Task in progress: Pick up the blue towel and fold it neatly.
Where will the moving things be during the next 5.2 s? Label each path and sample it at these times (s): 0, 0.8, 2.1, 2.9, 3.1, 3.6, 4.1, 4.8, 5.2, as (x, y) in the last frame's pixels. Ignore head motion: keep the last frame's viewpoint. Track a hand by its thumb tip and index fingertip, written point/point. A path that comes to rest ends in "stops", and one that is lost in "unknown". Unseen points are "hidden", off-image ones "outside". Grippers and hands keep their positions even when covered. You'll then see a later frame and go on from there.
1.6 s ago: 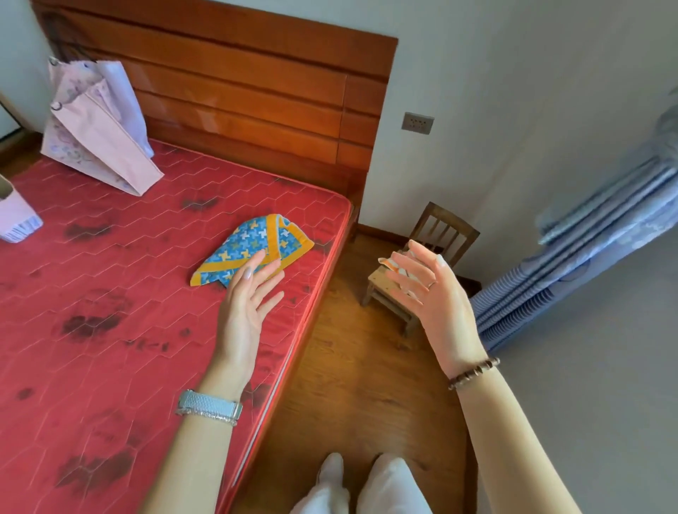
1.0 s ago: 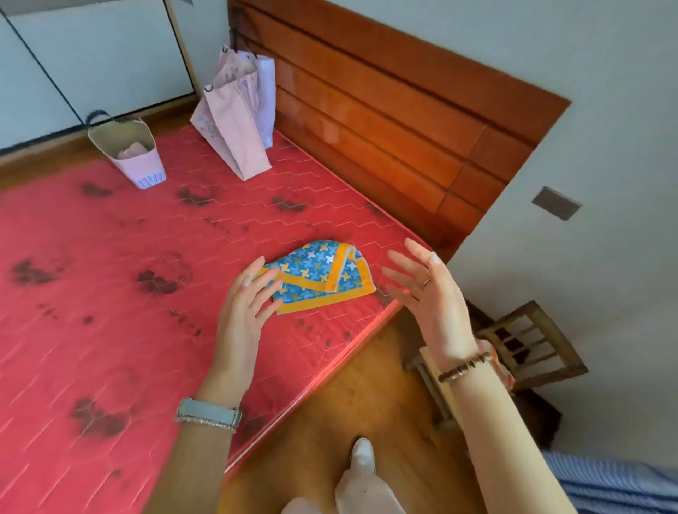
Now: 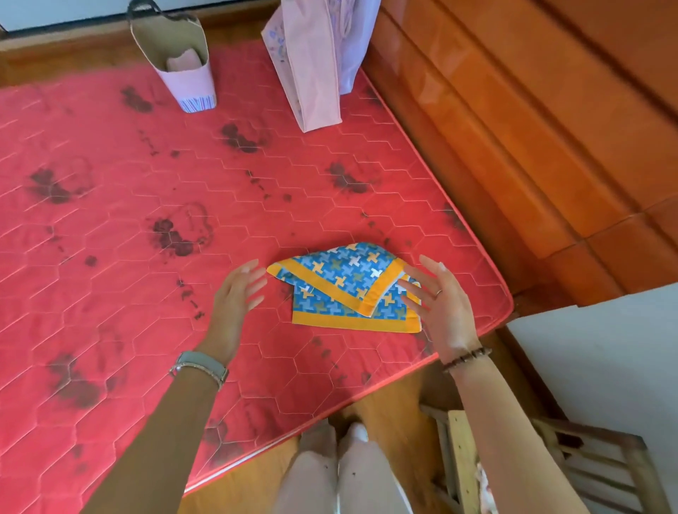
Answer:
blue patterned towel with yellow border: (352, 288) (344, 285) (260, 168) (289, 304) (287, 301) (293, 299) (294, 301) (289, 300) (287, 299)
left hand: (245, 267)/(260, 261) (283, 274)/(288, 274) (163, 150)/(164, 146) (224, 370)/(223, 368) (216, 375)/(210, 375) (246, 282)/(235, 276) (245, 258)/(240, 263) (224, 260)/(221, 261) (233, 310)/(231, 315)
right hand: (434, 266)/(417, 258) (384, 281)/(386, 280) (341, 150)/(337, 149) (332, 319)/(342, 321) (340, 318)/(349, 324) (345, 261)/(353, 259) (343, 250)/(351, 259) (327, 226)/(333, 224) (338, 276)/(346, 280)

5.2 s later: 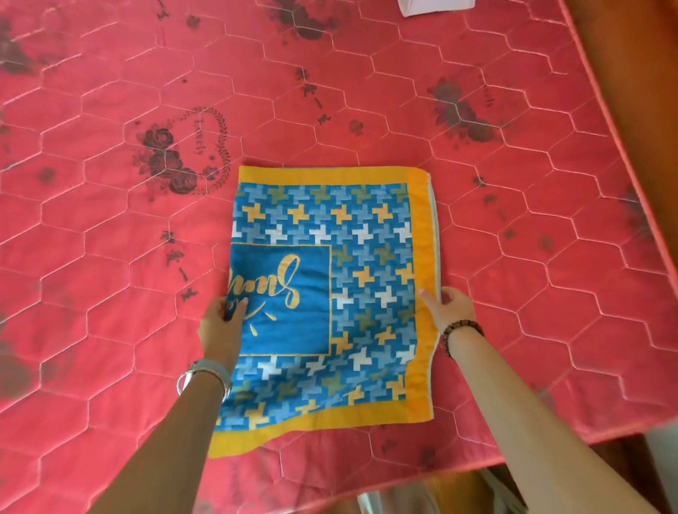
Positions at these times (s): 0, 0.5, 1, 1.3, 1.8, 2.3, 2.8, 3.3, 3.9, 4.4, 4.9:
blue patterned towel with yellow border: (328, 302) (345, 320) (348, 324) (348, 325) (347, 320) (347, 321) (348, 324) (346, 317) (344, 304) (346, 312) (354, 363)
left hand: (242, 300)/(239, 308) (259, 364)/(254, 383) (262, 402)/(240, 392) (355, 384)/(354, 351) (307, 391)/(287, 357) (340, 319)/(332, 291) (299, 297)/(281, 271) (320, 240)/(307, 214) (261, 218)/(230, 197) (242, 210)/(234, 203) (221, 314)/(235, 297)
right hand: (422, 287)/(431, 293) (436, 347)/(447, 360) (461, 385)/(480, 370) (376, 386)/(373, 352) (417, 388)/(432, 351) (350, 330)/(350, 297) (396, 286)/(407, 254) (369, 237)/(374, 204) (427, 198)/(450, 172) (426, 193)/(429, 186) (458, 281)/(453, 268)

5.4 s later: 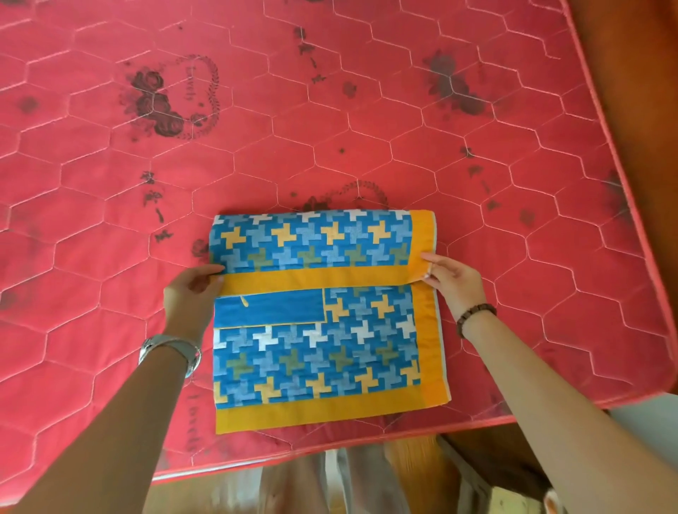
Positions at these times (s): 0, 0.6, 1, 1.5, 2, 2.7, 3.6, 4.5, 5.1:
blue patterned towel with yellow border: (326, 318) (328, 320) (328, 318) (326, 315) (329, 312) (327, 316) (330, 364) stops
left hand: (221, 280)/(220, 267) (221, 292)/(225, 276) (243, 289)/(243, 257) (318, 261)/(310, 232) (270, 249)/(241, 224) (244, 244)/(225, 233) (202, 404)/(213, 384) (268, 401)/(267, 374) (317, 353)/(308, 316)
right hand: (429, 265)/(421, 256) (432, 279)/(422, 266) (404, 273)/(404, 238) (331, 264)/(335, 231) (375, 242)/(396, 211) (400, 232)/(412, 216) (455, 376)/(439, 362) (398, 393)/(390, 363) (358, 347)/(366, 310)

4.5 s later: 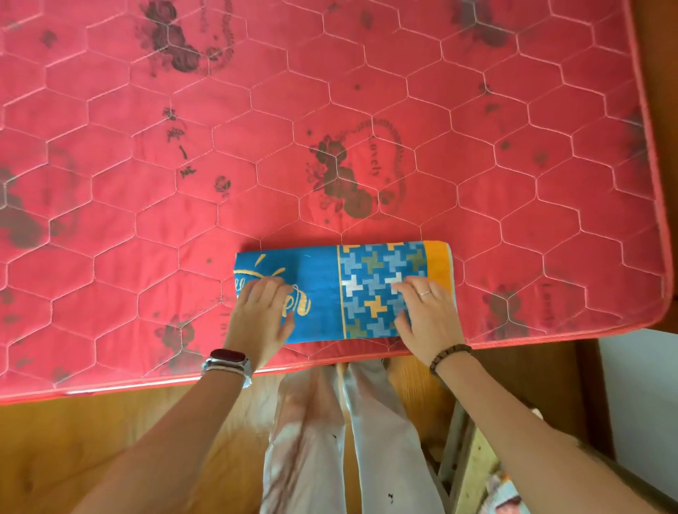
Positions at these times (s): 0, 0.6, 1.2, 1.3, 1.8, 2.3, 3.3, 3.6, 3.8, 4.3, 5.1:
blue patterned towel with yellow border: (343, 293) (344, 293) (345, 292) (344, 292) (341, 292) (331, 239) (326, 179) (326, 179) (328, 174) (366, 171) (362, 178)
left hand: (289, 315)/(287, 295) (331, 280)/(323, 248) (297, 279)/(278, 250) (288, 279)/(268, 251) (265, 289)/(236, 267) (240, 225)/(217, 203) (229, 184)/(223, 191) (243, 184)/(230, 169) (263, 178)/(244, 149) (347, 213)/(353, 161) (351, 223)/(351, 189)
right hand: (403, 314)/(397, 289) (368, 277)/(376, 245) (376, 285)/(382, 254) (388, 281)/(394, 250) (420, 270)/(443, 242) (417, 210)/(427, 183) (293, 188)/(308, 158) (293, 188)/(302, 154) (292, 162)/(293, 151) (350, 145)/(353, 146) (317, 136)/(319, 132)

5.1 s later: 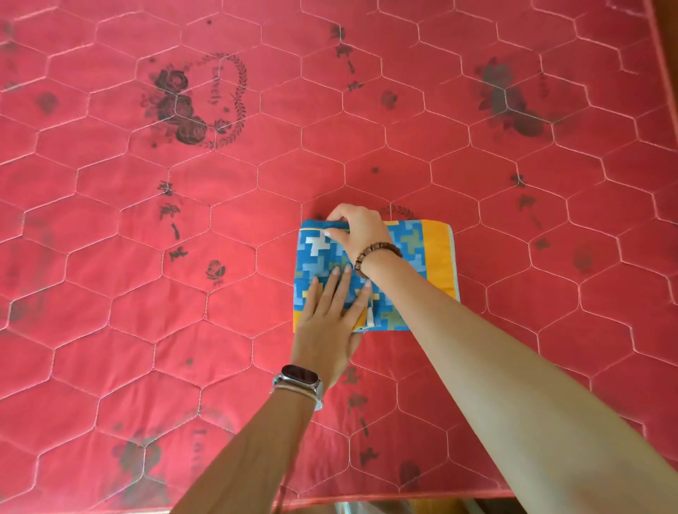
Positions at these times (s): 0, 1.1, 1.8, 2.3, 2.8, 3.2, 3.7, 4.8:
blue patterned towel with yellow border: (375, 276) (373, 276) (374, 278) (407, 272) (424, 271) (419, 273) (421, 273) (422, 277)
left hand: (360, 327)/(362, 286) (373, 331)/(369, 288) (320, 298)/(305, 272) (403, 311)/(381, 245) (417, 281)/(430, 251) (426, 272)/(407, 232) (429, 275)/(407, 231) (422, 287)/(402, 239)
right hand: (327, 226)/(329, 219) (311, 271)/(317, 230) (319, 284)/(351, 258) (406, 228)/(376, 239) (434, 229)/(437, 225) (439, 244)/(439, 211) (432, 219)/(443, 219) (430, 230)/(449, 232)

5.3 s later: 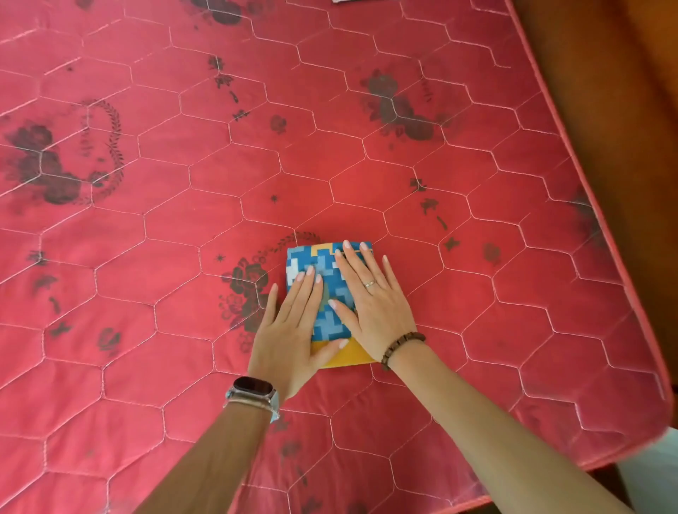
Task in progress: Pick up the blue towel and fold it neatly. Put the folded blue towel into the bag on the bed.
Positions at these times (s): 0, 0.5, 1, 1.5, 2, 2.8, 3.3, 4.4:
blue patterned towel with yellow border: (332, 304) (331, 304) (336, 313) (295, 360) hidden hidden hidden hidden
left hand: (344, 334)/(314, 279) (334, 339)/(306, 282) (328, 314)/(313, 305) (242, 410)/(235, 306) unknown
right hand: (334, 294)/(342, 251) (349, 311)/(357, 266) (349, 298)/(358, 298) (355, 354)/(328, 317) unknown

